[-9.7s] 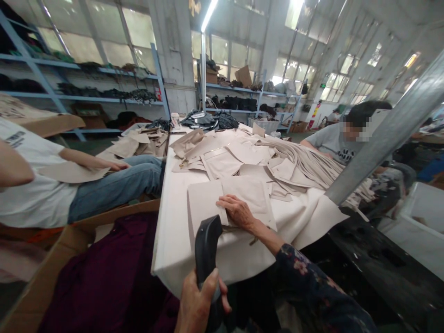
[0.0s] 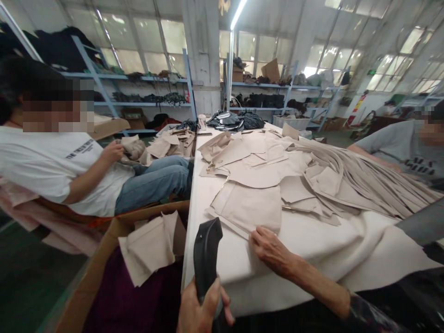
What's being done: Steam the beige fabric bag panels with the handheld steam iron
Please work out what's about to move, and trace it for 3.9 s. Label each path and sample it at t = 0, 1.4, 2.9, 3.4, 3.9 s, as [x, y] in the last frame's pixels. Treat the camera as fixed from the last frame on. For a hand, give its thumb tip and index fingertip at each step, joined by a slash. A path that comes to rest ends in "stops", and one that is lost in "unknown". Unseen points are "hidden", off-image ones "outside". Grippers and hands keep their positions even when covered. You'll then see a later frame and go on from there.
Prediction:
black handheld steam iron with hose: [207, 262] [229, 262] [235, 224] [233, 230] [209, 233]
beige fabric bag panel: [248, 208] [266, 223] hidden [268, 245] [262, 252]
left hand: [225, 273]/[225, 296] [241, 255]/[238, 276] [248, 227]/[245, 244] [247, 241]/[243, 258] [229, 240]/[229, 257]
right hand: [257, 246]/[254, 247] [271, 264]/[269, 267] unknown

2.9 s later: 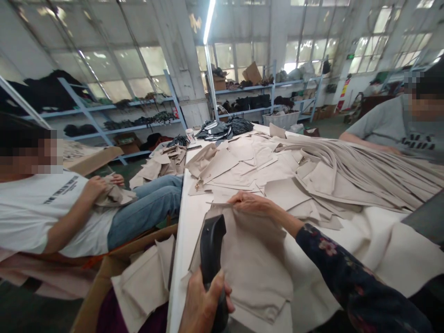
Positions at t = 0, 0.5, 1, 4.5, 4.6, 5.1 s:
black handheld steam iron with hose: [212, 259] [209, 269] [174, 284] [248, 320] [258, 318] [238, 283]
beige fabric bag panel: hidden [248, 284] [242, 293] hidden hidden hidden
left hand: [226, 262]/[226, 282] [223, 284]/[223, 305] [195, 292]/[203, 309] outside outside [258, 301]/[258, 314]

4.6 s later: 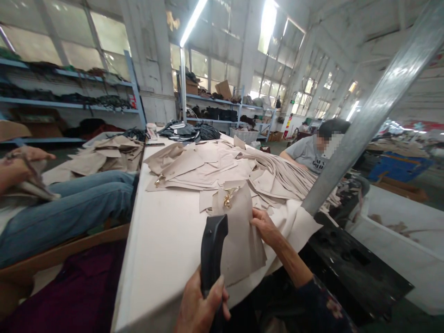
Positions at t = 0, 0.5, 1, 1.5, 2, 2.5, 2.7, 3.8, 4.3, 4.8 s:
black handheld steam iron with hose: [212, 257] [199, 243] [193, 257] [190, 272] [197, 270] [198, 267] [213, 265] [198, 280] [191, 262] [162, 277]
beige bag panel with gold clasp: [239, 233] [238, 237] [230, 248] [226, 258] [227, 264] [189, 256] [191, 259] [179, 268] [175, 266] hidden
left hand: [226, 270]/[224, 283] [213, 250]/[212, 262] [209, 268]/[208, 285] [208, 283]/[206, 302] [213, 282]/[213, 302] [217, 281]/[213, 300] [229, 278]/[225, 296] [217, 297]/[213, 319] [207, 269]/[207, 287] [184, 286]/[184, 307]
right hand: [251, 224]/[240, 216] [254, 216]/[247, 198] [234, 195]/[231, 197] [227, 215]/[217, 207] [226, 225]/[223, 219] [227, 213]/[224, 206] [232, 217]/[226, 214] [229, 222]/[223, 216] [223, 244]/[220, 233] unknown

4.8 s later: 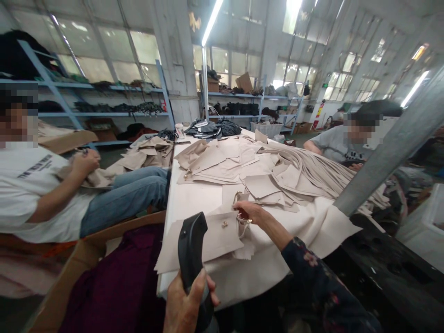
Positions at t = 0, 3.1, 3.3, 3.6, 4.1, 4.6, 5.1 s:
black handheld steam iron with hose: [192, 256] [188, 244] [186, 246] [183, 248] [206, 252] [182, 252] [176, 262]
beige bag panel with gold clasp: hidden [248, 244] [247, 248] [249, 246] [254, 250] [249, 241] [235, 227]
left hand: [210, 266]/[210, 284] [206, 260]/[209, 275] unknown

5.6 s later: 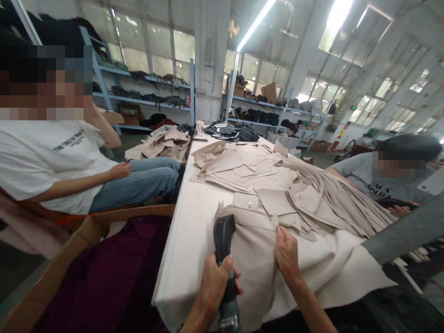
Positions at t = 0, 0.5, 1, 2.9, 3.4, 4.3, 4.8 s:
black handheld steam iron with hose: [224, 250] [235, 229] [211, 254] hidden hidden [220, 275] [261, 263]
beige bag panel with gold clasp: [251, 259] [258, 261] [248, 265] [140, 222] [140, 222] hidden hidden
beige bag panel with gold clasp: [247, 203] [247, 203] [247, 203] [249, 206] [253, 209] [253, 229] [256, 227]
left hand: [235, 250]/[234, 265] [243, 224]/[242, 237] [229, 260]/[229, 275] unknown
right hand: [277, 227]/[274, 235] [286, 250]/[277, 248] [292, 255]/[282, 255] [231, 211]/[233, 200] [244, 199]/[247, 196] [255, 245]/[249, 236] [267, 294]/[256, 276]

